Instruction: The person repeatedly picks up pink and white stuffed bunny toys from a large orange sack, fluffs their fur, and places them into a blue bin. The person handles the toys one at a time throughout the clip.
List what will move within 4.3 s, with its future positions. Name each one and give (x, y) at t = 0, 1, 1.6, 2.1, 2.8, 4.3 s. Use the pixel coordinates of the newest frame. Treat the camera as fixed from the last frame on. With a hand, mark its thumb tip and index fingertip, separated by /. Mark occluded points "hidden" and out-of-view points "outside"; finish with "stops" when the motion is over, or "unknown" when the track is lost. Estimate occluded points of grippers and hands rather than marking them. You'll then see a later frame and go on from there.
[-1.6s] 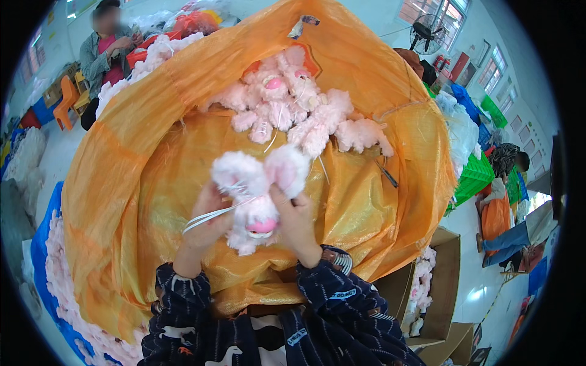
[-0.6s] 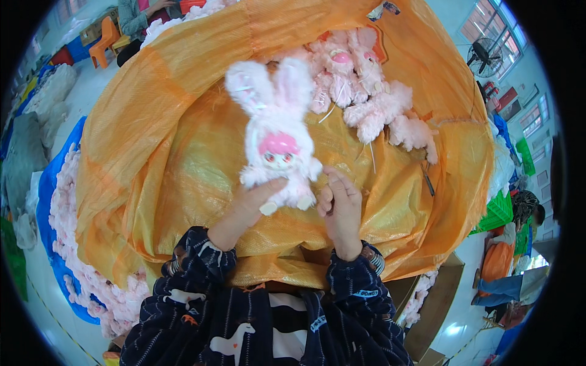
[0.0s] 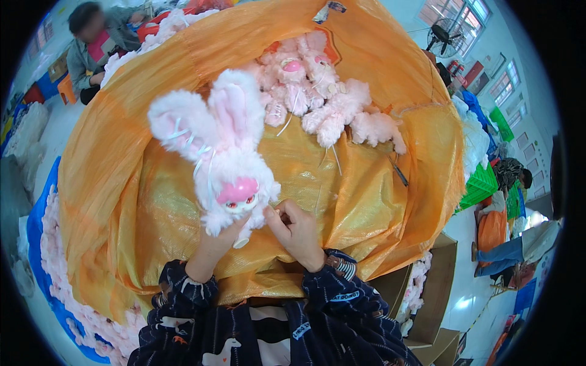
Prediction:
pink plush bunny: (337, 113) (338, 111) (289, 177) (284, 186) (295, 184) (292, 190)
small black thread snips: (399, 173) (399, 173) (399, 173) (399, 173) (399, 173) (320, 223)
left hand: (246, 212)/(240, 194) (248, 211)/(255, 207) (260, 203)/(264, 194) (262, 210)/(266, 197) (284, 221)/(290, 205) (285, 224)/(284, 221)
right hand: (266, 217)/(275, 214) (332, 132)/(330, 129) (276, 213)/(264, 205) (282, 202)/(282, 192) (298, 227)/(300, 226) (320, 230)/(323, 214)

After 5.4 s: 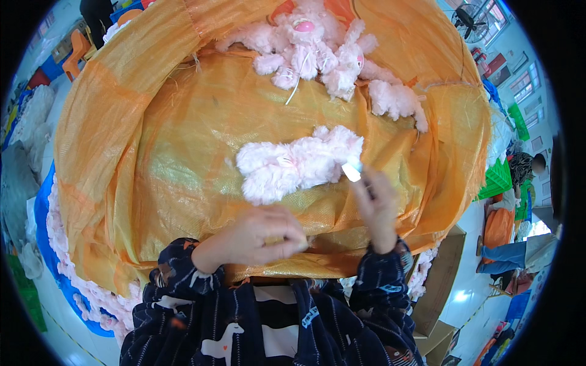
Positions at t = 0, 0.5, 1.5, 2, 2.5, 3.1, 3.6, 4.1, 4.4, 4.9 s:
pink plush bunny: (299, 163) (296, 165) (284, 129) (277, 143) (242, 128) (220, 137) hidden hidden hidden hidden
pink plush bunny: (396, 102) (396, 102) (396, 102) (396, 102) (396, 102) (396, 102) (396, 102) (403, 101) (311, 127) (269, 147)
small black thread snips: (357, 178) (408, 163) stops
left hand: (300, 246)/(304, 240) (301, 275)/(327, 254) (258, 174)/(257, 152) (267, 187)/(268, 161) (243, 175)/(246, 157) (219, 187)/(215, 170) (145, 159)/(158, 140) (237, 156)/(243, 148) (272, 187)/(261, 144) (263, 187)/(255, 153)
right hand: (354, 183)/(361, 169) (321, 181)/(316, 154) (294, 183)/(300, 162) (301, 182)/(294, 172) (285, 208)/(280, 194) (277, 199)/(282, 190) (391, 116)/(395, 112) (390, 106)/(386, 109) (321, 157)/(322, 146) (246, 207)/(243, 195)

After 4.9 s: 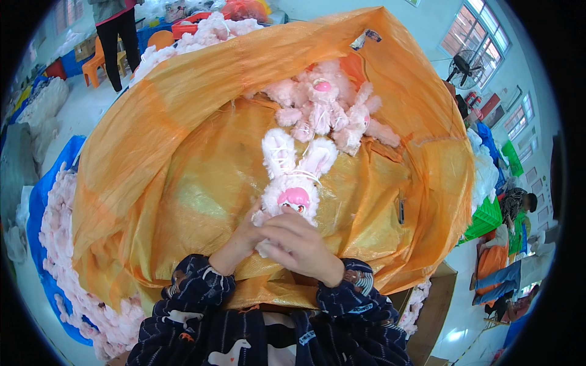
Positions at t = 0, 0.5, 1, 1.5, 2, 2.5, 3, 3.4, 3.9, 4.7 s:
pink plush bunny: (292, 192) (297, 207) (280, 189) (283, 192) (273, 184) (269, 184) (261, 185) (254, 182) (247, 194) hidden
left hand: (280, 225)/(271, 195) (288, 239)/(287, 210) (282, 223)/(288, 208) (281, 223)/(285, 209) (277, 215)/(281, 203) (276, 214)/(274, 198) (268, 218)/(266, 200) (268, 216)/(265, 198) (255, 226)/(251, 206) (251, 207)/(260, 194)
right hand: (272, 238)/(271, 228) (325, 177)/(319, 180) (328, 205)/(328, 195) (316, 217)/(316, 211) (330, 202)/(338, 190) (299, 231)/(304, 224) (305, 225)/(304, 215) (271, 251)/(272, 237) (264, 244)/(274, 236) (345, 151)/(348, 148)

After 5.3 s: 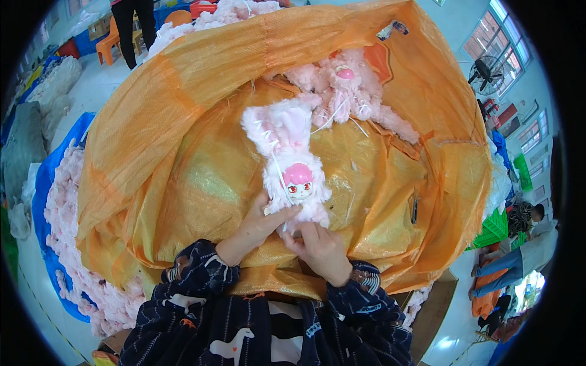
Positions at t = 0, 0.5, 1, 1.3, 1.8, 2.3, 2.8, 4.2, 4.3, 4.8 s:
pink plush bunny: (293, 169) (279, 167) (284, 171) (294, 176) (308, 195) (321, 190) (21, 157) hidden hidden hidden
left hand: (297, 209)/(292, 189) (281, 194)/(288, 183) (290, 205)/(291, 188) (298, 213)/(293, 190) (304, 232)/(304, 205) (294, 232)/(297, 206) (95, 136)/(98, 110) (337, 120)/(353, 106) (347, 99)/(353, 79) (346, 83)/(336, 69)
right hand: (290, 234)/(303, 234) (317, 230)/(323, 213) (304, 228)/(311, 223) (312, 218)/(318, 226) (337, 172)/(329, 174) (369, 171)/(353, 161) (359, 175)/(350, 179) (330, 200)/(323, 202) (333, 200)/(327, 203) (329, 198)/(321, 199)

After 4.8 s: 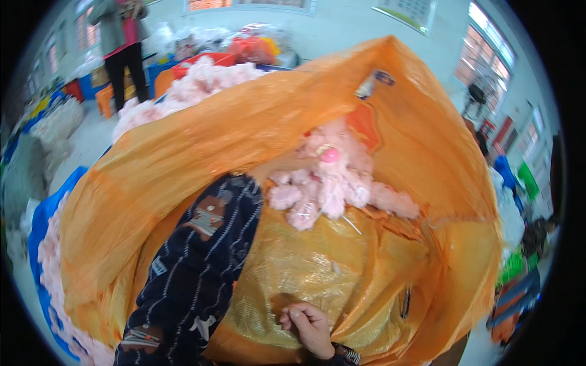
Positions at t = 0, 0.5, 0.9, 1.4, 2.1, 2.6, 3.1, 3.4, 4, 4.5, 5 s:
pink plush bunny: (331, 162) (345, 173) (342, 178) (340, 176) (307, 200) (299, 274) stops
pink plush bunny: (279, 180) (276, 194) (273, 209) (263, 214) (234, 217) (193, 279) stops
pink plush bunny: hidden (321, 204) (339, 224) stops
pink plush bunny: hidden (340, 142) (340, 142) (340, 142) (340, 142) (340, 142) (334, 172) (335, 173) (285, 304) (254, 306) (254, 321)
left hand: (332, 163)/(321, 144) (328, 186)/(322, 167) (287, 285)/(289, 259) (259, 240)/(252, 216) (254, 240)/(247, 214) (221, 234)/(231, 234) (254, 255)/(258, 255) (256, 251)/(262, 253) (234, 273)/(233, 257) (245, 343)/(249, 307) (248, 348)/(255, 318)
right hand: (301, 308)/(293, 307) (292, 299)/(281, 298) (296, 293)/(285, 293) (349, 201)/(364, 183) (325, 236)/(327, 219) (362, 255)/(361, 243) (355, 184)/(361, 169) (353, 185)/(362, 169) (295, 341)/(284, 325) (270, 344)/(269, 332) (275, 310)/(277, 293)

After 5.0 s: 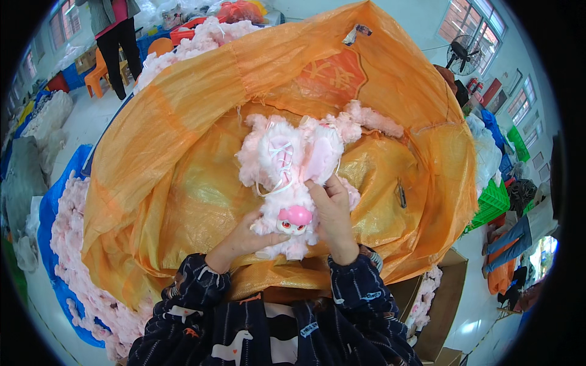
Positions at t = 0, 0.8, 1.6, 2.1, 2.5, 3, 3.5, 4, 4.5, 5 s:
pink plush bunny: (293, 197) (284, 203) (287, 206) (285, 211) (284, 214) (284, 217) (292, 204) (282, 169) (274, 180) (274, 183)
left hand: (286, 239)/(286, 211) (290, 188)/(289, 173) (287, 186)/(288, 180) (274, 178)/(274, 167) (264, 171)/(270, 163) (271, 172)/(278, 166) (281, 247)/(284, 214) (283, 213)/(279, 185) (283, 225)/(286, 192) (279, 229)/(285, 199)
right hand: (308, 182)/(306, 172) (314, 180)/(312, 182) (309, 181)/(302, 181) (289, 192)/(292, 173) (290, 195)/(293, 170) (291, 183)/(295, 163) (314, 164)/(309, 156) (320, 188)/(334, 158) (294, 215)/(290, 176) (293, 218)/(287, 183)

